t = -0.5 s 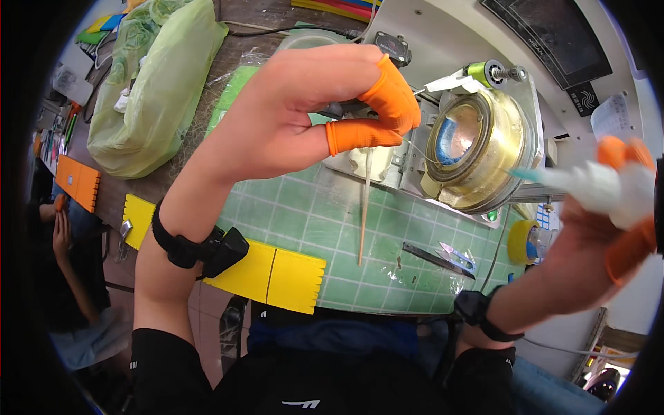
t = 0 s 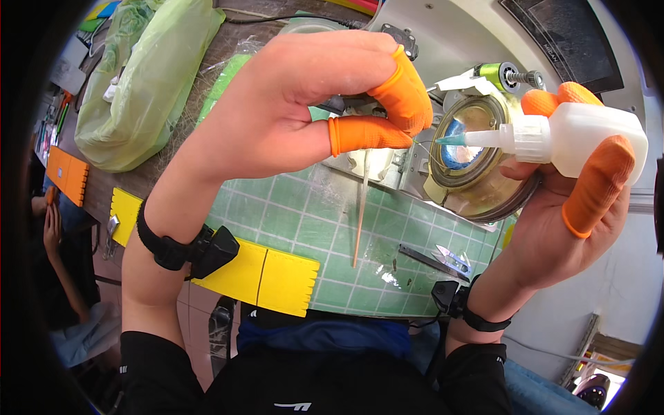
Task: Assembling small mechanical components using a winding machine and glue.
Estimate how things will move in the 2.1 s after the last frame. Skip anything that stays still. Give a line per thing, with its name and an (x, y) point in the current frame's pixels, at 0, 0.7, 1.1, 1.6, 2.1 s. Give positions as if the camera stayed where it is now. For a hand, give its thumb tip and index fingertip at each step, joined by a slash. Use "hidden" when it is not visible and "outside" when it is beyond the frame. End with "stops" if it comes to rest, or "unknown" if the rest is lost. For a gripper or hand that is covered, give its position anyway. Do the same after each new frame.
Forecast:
white glue bottle with blue nozzle: (571, 140) (581, 162) (612, 295) hidden hidden
left hand: (388, 143)/(393, 125) (396, 149)/(406, 133) (338, 123)/(338, 106) (354, 116)/(356, 107) (388, 140)/(395, 123)
right hand: (619, 166)/(584, 112) (626, 197)/(573, 120) (619, 299)/(616, 281) (578, 266)/(577, 263) (433, 284)/(440, 276)

